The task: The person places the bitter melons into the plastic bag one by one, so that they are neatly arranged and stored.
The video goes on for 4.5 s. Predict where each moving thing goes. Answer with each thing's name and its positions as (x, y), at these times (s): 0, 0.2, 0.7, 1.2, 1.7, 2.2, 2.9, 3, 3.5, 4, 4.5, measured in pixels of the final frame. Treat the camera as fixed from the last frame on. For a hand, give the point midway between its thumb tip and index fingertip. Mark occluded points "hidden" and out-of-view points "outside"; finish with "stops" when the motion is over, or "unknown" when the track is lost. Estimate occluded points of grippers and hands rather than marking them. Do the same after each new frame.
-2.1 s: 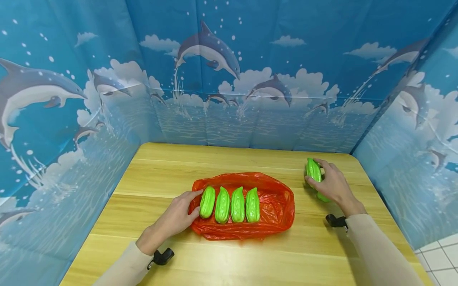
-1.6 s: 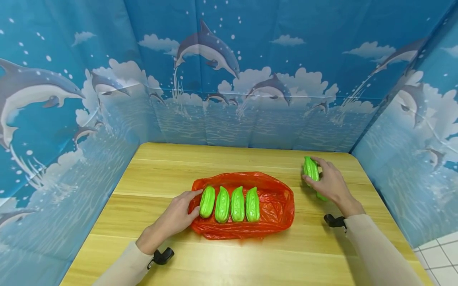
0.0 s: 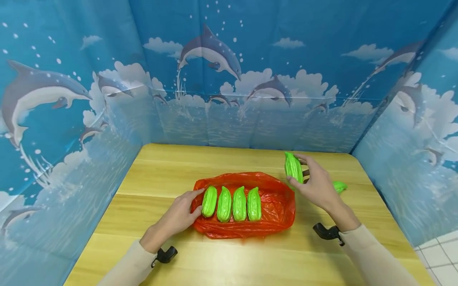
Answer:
green bitter melon: (293, 168) (288, 172) (271, 179) (256, 186) (250, 193) (245, 196) (238, 197) (238, 197) (232, 200) stops
right hand: (298, 167) (292, 169) (276, 175) (259, 180) (252, 188) (247, 190) (241, 191) (240, 191) (238, 193) (238, 194) (248, 194)

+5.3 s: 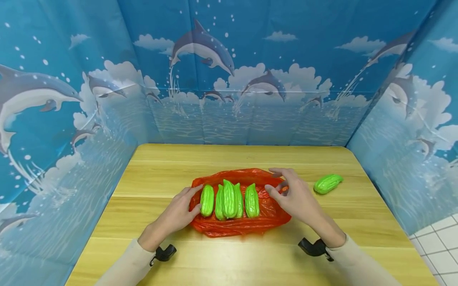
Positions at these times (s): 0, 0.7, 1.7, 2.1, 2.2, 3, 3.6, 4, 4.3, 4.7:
right hand: (274, 179) (304, 168) (324, 166) (327, 168) (330, 169) (333, 174) (333, 176) (333, 177) (330, 176) (325, 175)

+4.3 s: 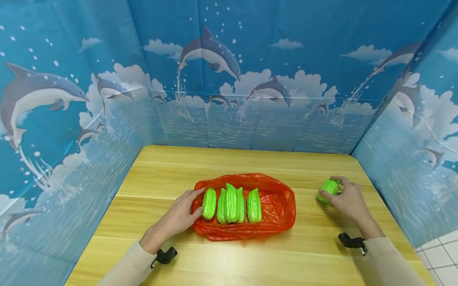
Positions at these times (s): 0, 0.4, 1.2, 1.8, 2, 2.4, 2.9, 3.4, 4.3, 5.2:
green bitter melon: (328, 190) (324, 189) (316, 188) (312, 185) (311, 184) (308, 184) (305, 183) (300, 184) (284, 193) (270, 197)
right hand: (334, 183) (329, 182) (319, 179) (315, 179) (314, 178) (311, 177) (309, 177) (304, 178) (288, 187) (273, 193)

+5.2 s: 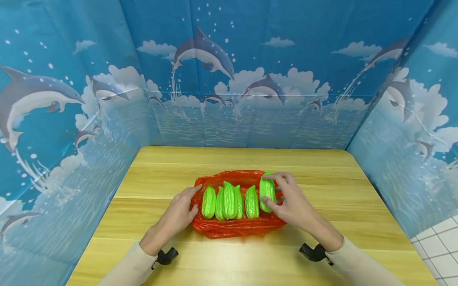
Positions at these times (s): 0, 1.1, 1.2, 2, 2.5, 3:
green bitter melon: (267, 193) (249, 198) (249, 198) stops
right hand: (269, 189) (251, 193) (250, 193) (250, 194) (252, 194) (260, 192)

